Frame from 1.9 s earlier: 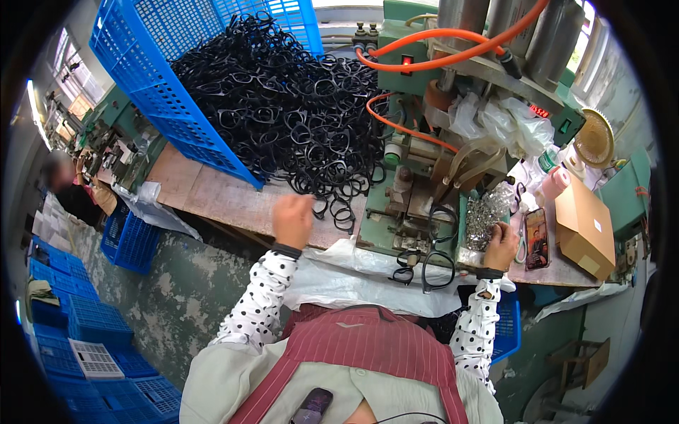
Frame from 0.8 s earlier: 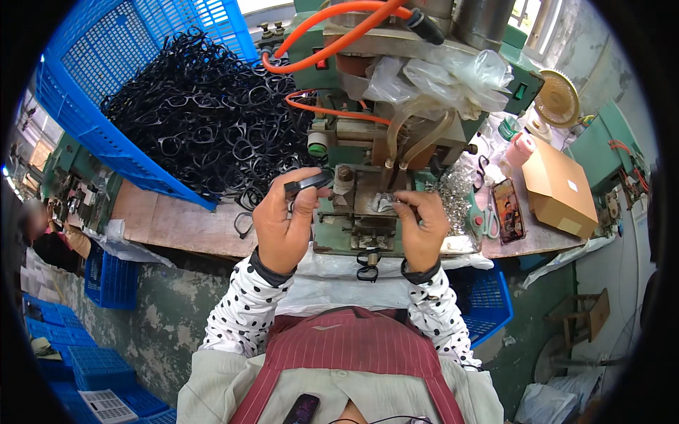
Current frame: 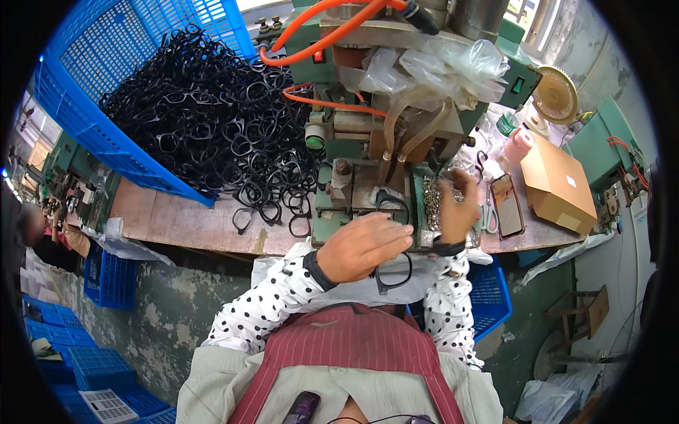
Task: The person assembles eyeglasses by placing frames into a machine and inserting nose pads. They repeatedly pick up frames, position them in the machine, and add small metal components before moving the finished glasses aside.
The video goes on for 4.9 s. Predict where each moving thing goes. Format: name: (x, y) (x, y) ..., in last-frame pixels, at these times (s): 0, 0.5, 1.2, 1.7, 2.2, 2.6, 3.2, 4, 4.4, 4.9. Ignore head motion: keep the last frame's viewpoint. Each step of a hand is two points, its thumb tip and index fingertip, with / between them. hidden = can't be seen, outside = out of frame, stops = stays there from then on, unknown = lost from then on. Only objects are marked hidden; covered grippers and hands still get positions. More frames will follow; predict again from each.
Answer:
black eyeglass frame: hidden hidden hidden (299, 204) (329, 224) (322, 169) (391, 240) stops
left hand: (386, 252)/(408, 241) (386, 250)/(413, 240) (298, 184)/(287, 181) (295, 185)/(296, 187) (318, 208)/(326, 204) (316, 164)/(324, 155) (386, 222)/(395, 223) (283, 199)/(280, 194) (246, 187)/(250, 179) (285, 183)/(282, 181)
right hand: (443, 186)/(455, 173) (454, 208)/(458, 207) (451, 204)/(452, 200) (419, 196)/(431, 180) (382, 190)/(405, 163) (384, 192)/(408, 166) (454, 197)/(466, 187) (463, 203)/(463, 200) (458, 204)/(461, 199) (413, 195)/(418, 188)

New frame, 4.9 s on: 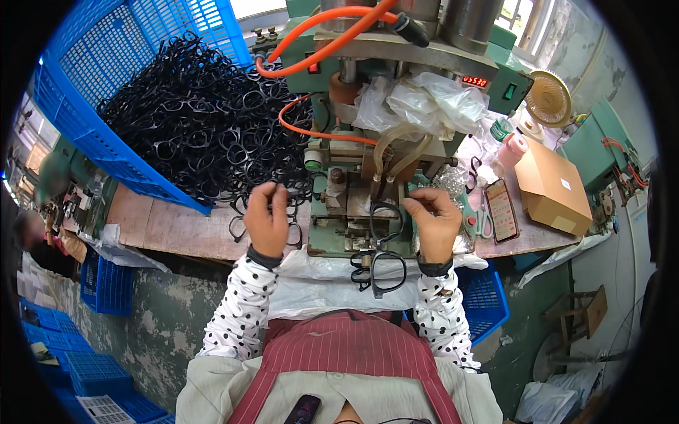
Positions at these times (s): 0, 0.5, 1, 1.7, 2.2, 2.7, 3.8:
black eyeglass frame: (279, 207) (317, 152) (314, 152) (386, 246) (394, 244) (394, 244) hidden
black eyeglass frame: hidden hidden hidden hidden hidden (257, 210) (390, 251)
left hand: (280, 192)/(277, 190) (314, 156)/(313, 154) (309, 156)/(310, 154) (376, 257)/(400, 244) (297, 227)/(301, 217) (256, 207)/(257, 202) (382, 267)/(408, 255)
right hand: (407, 203)/(411, 195) (387, 203)/(394, 195) (372, 195)/(398, 177) (446, 220)/(452, 216) (453, 209)/(454, 207) (451, 209)/(451, 205) (426, 193)/(442, 177)

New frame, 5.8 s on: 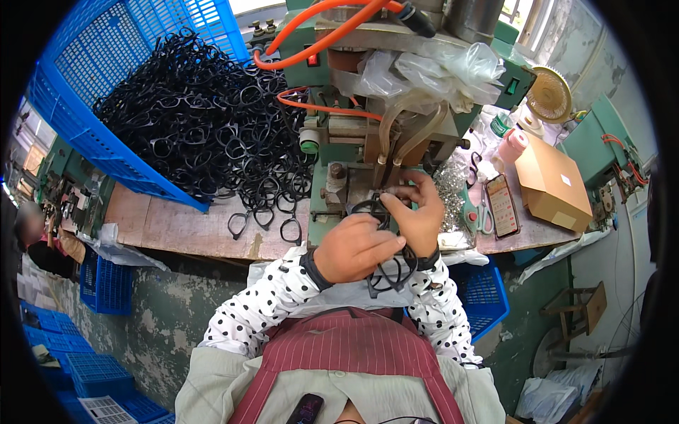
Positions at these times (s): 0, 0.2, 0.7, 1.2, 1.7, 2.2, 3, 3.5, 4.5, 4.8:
black eyeglass frame: (375, 240) (383, 254) (389, 245) (387, 245) (387, 245) (387, 245) (387, 245) hidden hidden hidden
black eyeglass frame: hidden hidden hidden hidden hidden (277, 206) (325, 200) (389, 245) stops
left hand: (383, 253)/(402, 242) (382, 264)/(404, 253) (380, 258)/(406, 247) (308, 169)/(304, 160) (293, 205)/(293, 196) (290, 202)/(283, 199) (336, 205)/(341, 192) (383, 256)/(400, 245) (280, 224)/(273, 224) (283, 223)/(274, 224)
right hand: (386, 197)/(401, 174) (387, 191)/(408, 166) (441, 217)/(449, 213) (448, 206)/(451, 205) (452, 207)/(455, 202) (407, 200)/(408, 189) (381, 195)/(402, 165) (450, 198)/(461, 187) (450, 206)/(452, 205) (448, 206)/(449, 204)

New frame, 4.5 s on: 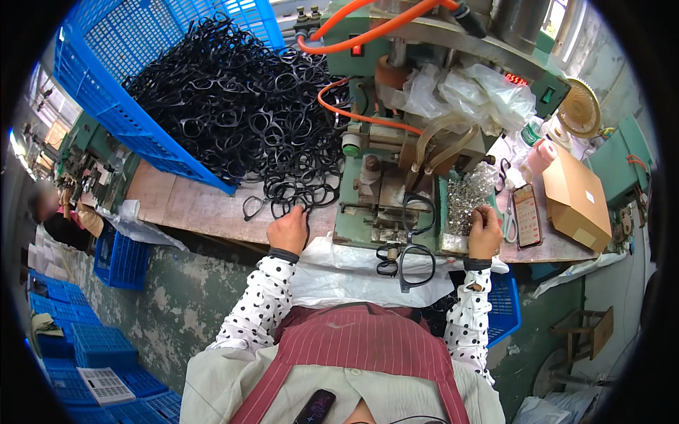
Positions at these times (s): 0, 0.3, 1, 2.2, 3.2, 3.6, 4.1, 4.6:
black eyeglass frame: (297, 215) (294, 212) (270, 247) (341, 164) (343, 158) (350, 142) (419, 243) (423, 242)
left hand: (306, 213)/(299, 212) (310, 212)/(301, 212) (267, 231)/(273, 227) (338, 162)/(344, 162) (339, 149)/(348, 146) (349, 139)/(354, 132) (403, 250)/(431, 242) (411, 250)/(437, 242)
right hand: (477, 211)/(479, 210) (475, 210)/(476, 209) (463, 214)/(471, 209) (447, 188)/(450, 179) (419, 192)/(429, 184) (407, 189)/(433, 173) (462, 189)/(481, 176) (481, 217)/(484, 218)

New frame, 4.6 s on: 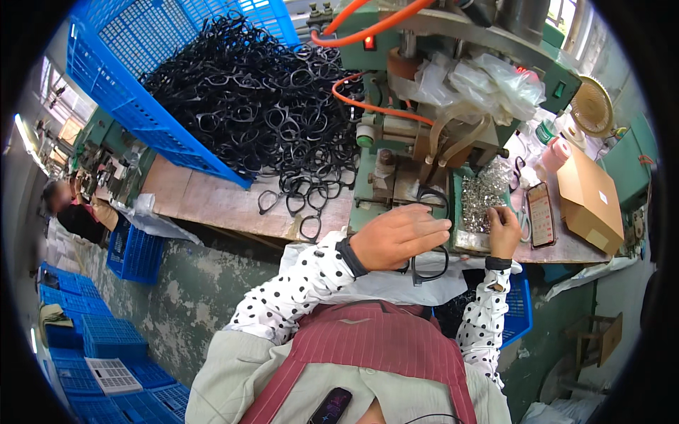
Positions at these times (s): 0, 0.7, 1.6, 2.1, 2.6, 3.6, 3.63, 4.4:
black eyeglass frame: (430, 235) (415, 234) (415, 234) hidden hidden hidden hidden hidden
black eyeglass frame: hidden hidden (357, 179) (369, 129) (367, 140) (424, 236) stops
left hand: (419, 244)/(444, 235) (312, 214)/(307, 208) (357, 185)/(353, 175) (360, 139)/(361, 132) (362, 155)/(366, 142) (381, 226)/(390, 213) (368, 213)/(368, 199) (311, 185)/(312, 179)
right hand: (490, 212)/(493, 213) (481, 208)/(484, 206) (448, 192)/(449, 184) (425, 190)/(428, 183) (417, 182)/(445, 156) (484, 206)/(488, 205) (483, 205)/(488, 204) (475, 195)/(476, 189)

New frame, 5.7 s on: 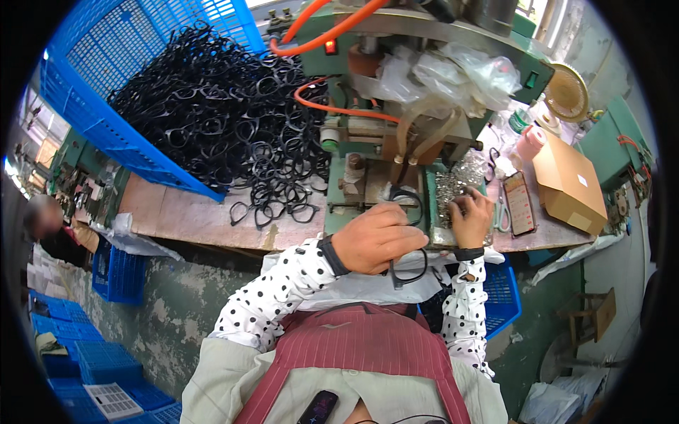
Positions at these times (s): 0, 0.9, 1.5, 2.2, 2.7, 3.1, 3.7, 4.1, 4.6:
black eyeglass frame: hidden (283, 184) (392, 222) (407, 238) stops
black eyeglass frame: hidden hidden hidden hidden hidden (290, 192) (301, 185) (395, 230) (336, 163)
left hand: (398, 252)/(425, 241) (291, 194)/(293, 193) (382, 228)/(401, 216) (400, 250)/(425, 239) (398, 254)/(423, 241) (296, 192)/(299, 182) (300, 185)/(296, 179) (411, 251)/(419, 227) (341, 168)/(341, 150)
right hand: (456, 202)/(462, 197) (473, 200)/(473, 195) (417, 193)/(422, 180) (467, 189)/(479, 179) (469, 201)/(471, 203) (471, 200)/(474, 200) (462, 194)/(463, 189) (459, 188)/(461, 178) (401, 185)/(418, 164)

